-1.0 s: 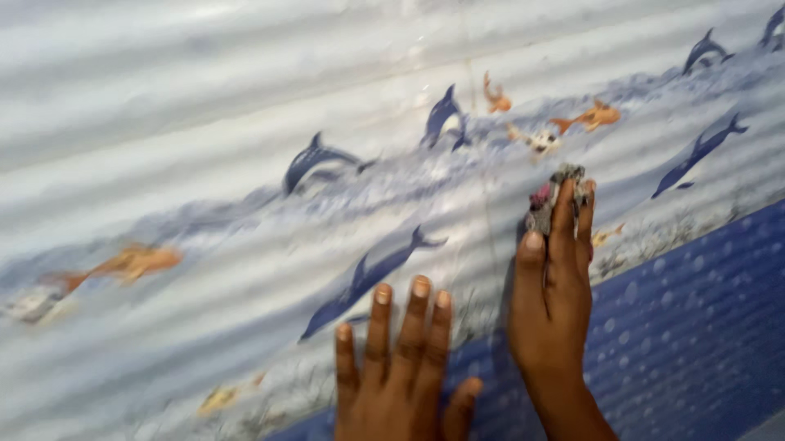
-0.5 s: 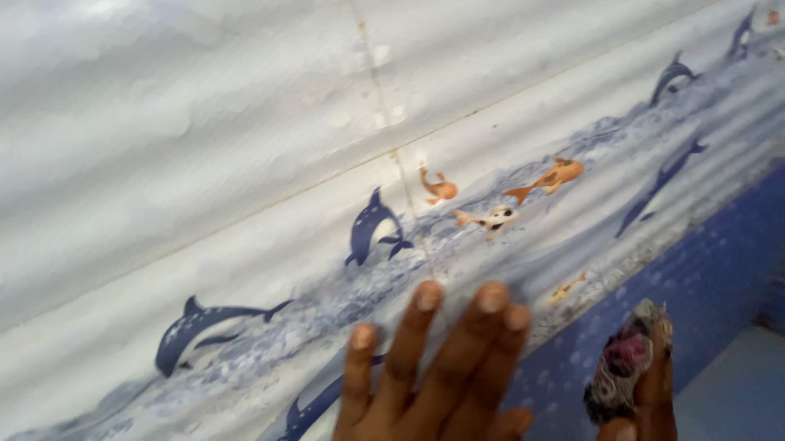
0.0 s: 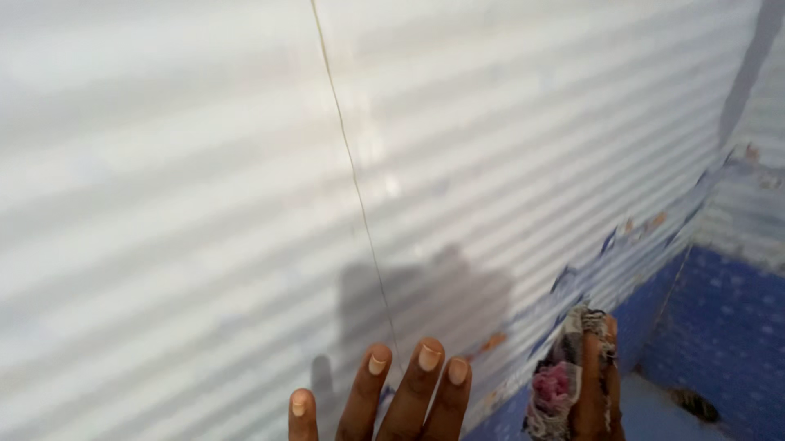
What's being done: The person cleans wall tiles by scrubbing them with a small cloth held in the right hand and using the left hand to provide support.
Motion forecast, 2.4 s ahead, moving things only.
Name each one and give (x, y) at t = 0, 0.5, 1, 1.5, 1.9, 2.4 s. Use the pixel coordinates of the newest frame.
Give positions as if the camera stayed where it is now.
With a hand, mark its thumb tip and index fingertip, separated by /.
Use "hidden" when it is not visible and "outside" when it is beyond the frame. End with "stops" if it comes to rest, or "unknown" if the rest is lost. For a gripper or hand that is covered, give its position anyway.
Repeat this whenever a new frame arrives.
small grey and pink checked cloth: (565, 374) (689, 217) outside (426, 170) (191, 13) outside
left hand: (469, 438)/(443, 362) (651, 330)/(611, 218) (609, 300)/(591, 65) unknown
right hand: (568, 357)/(584, 307) (694, 215)/(695, 139) outside (470, 110)/(424, 36) outside outside

